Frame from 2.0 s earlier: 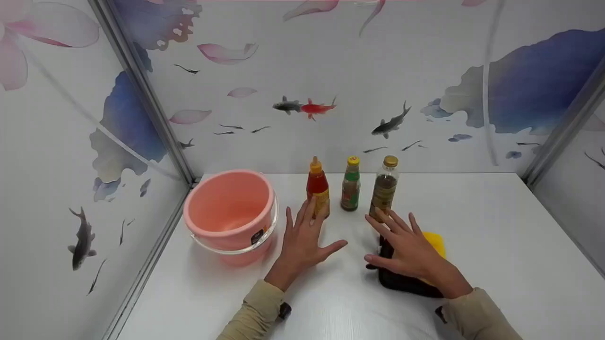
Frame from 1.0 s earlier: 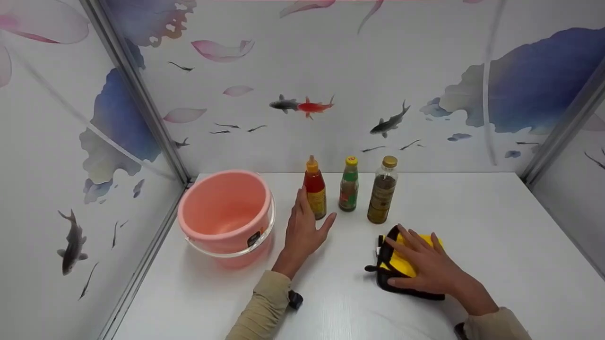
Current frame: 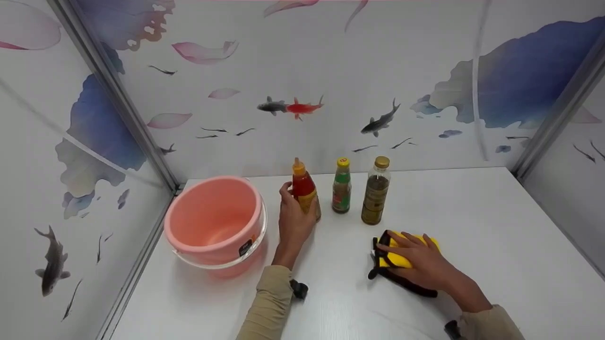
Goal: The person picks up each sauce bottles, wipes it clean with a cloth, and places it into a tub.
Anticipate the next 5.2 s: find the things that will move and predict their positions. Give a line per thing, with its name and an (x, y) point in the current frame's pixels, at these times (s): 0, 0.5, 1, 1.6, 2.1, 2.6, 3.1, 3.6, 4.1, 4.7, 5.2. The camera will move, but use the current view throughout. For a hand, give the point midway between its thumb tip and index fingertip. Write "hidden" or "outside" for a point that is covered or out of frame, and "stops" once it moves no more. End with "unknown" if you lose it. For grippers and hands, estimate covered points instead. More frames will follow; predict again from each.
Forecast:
red sauce squeeze bottle with orange nozzle: (304, 193) (315, 192) (328, 201) (355, 220) (355, 219) (341, 205) (349, 212) (358, 224) (355, 220) (344, 206) (349, 211)
yellow and black cloth: (403, 262) (384, 247) (376, 218) (378, 206) (374, 213) (367, 218) (370, 218) (378, 212) (376, 212) (369, 216) (372, 216)
left hand: (309, 191) (318, 189) (332, 198) (358, 215) (358, 212) (344, 201) (353, 207) (361, 219) (357, 214) (345, 204) (353, 209)
right hand: (387, 257) (376, 233) (376, 204) (375, 194) (369, 204) (361, 210) (365, 207) (373, 201) (371, 203) stops

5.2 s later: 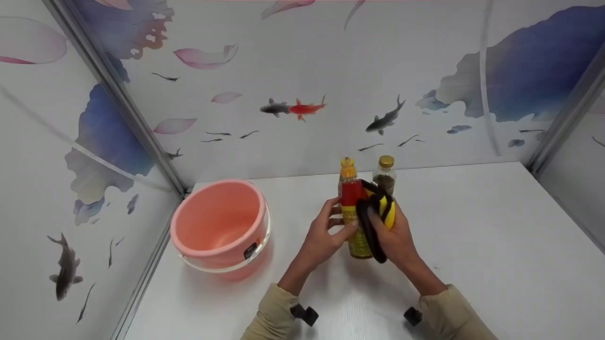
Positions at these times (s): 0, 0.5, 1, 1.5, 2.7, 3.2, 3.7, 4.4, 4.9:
red sauce squeeze bottle with orange nozzle: (353, 212) (360, 220) (364, 229) (362, 223) (354, 214) (360, 223) (364, 229) (354, 211) (346, 205)
left hand: (358, 210) (365, 218) (369, 224) (365, 218) (361, 213) (367, 220) (369, 225) (357, 211) (348, 206)

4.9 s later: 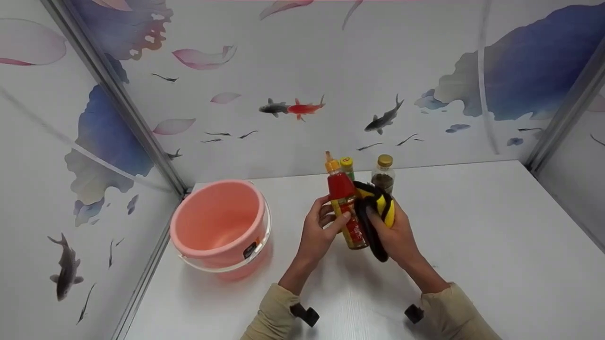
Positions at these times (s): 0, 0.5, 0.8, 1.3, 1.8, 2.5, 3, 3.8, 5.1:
red sauce squeeze bottle with orange nozzle: (345, 204) (350, 208) (352, 210) (362, 224) (364, 223) (353, 210) (350, 208) (356, 216) (361, 223)
yellow and black cloth: (375, 216) (377, 215) (378, 214) (384, 212) (388, 208) (381, 212) (379, 215) (381, 215) (384, 211)
left hand: (347, 205) (351, 208) (355, 212) (364, 221) (366, 217) (354, 207) (351, 206) (363, 220) (364, 222)
right hand: (371, 204) (374, 203) (375, 202) (381, 199) (384, 197) (378, 201) (375, 203) (377, 203) (380, 200)

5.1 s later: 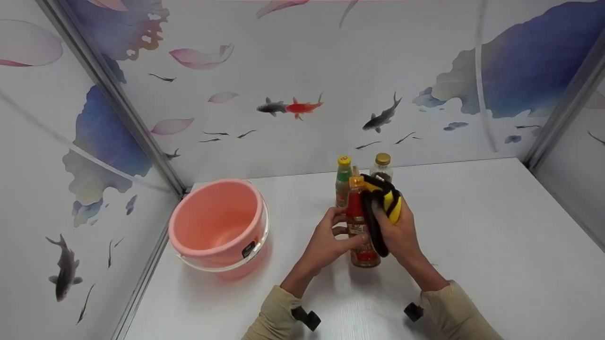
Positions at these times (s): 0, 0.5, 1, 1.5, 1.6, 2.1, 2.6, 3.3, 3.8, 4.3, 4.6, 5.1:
red sauce squeeze bottle with orange nozzle: (359, 222) (357, 217) (349, 210) (352, 212) (353, 212) (356, 217) (361, 226) (357, 217) (350, 209) (350, 209) (352, 211) (356, 216)
left hand: (362, 221) (360, 216) (353, 210) (356, 214) (358, 214) (364, 220) (368, 229) (362, 219) (356, 212) (357, 212) (358, 213) (361, 216)

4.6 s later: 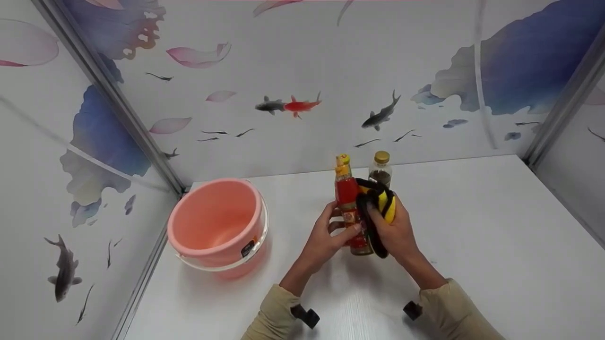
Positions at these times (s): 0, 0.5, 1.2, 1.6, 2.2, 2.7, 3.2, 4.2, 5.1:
red sauce squeeze bottle with orange nozzle: (351, 210) (355, 214) (361, 222) (363, 222) (356, 214) (351, 209) (357, 215) (355, 214) (351, 210)
left hand: (358, 212) (360, 215) (364, 223) (367, 221) (360, 213) (354, 208) (359, 213) stops

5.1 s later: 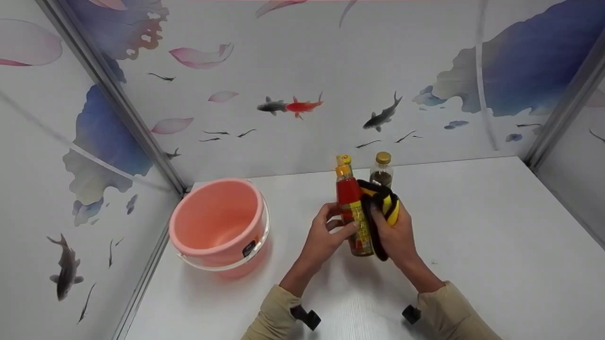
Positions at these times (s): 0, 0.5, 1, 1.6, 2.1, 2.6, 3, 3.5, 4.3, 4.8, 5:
red sauce squeeze bottle with orange nozzle: (352, 211) (354, 212) (362, 221) (364, 222) (359, 214) (352, 206) (353, 208) (354, 209) (358, 217) (361, 223) (361, 223)
left hand: (357, 213) (357, 213) (364, 220) (366, 221) (361, 213) (353, 207) (353, 210) (355, 212) (364, 220) (367, 225) (366, 225)

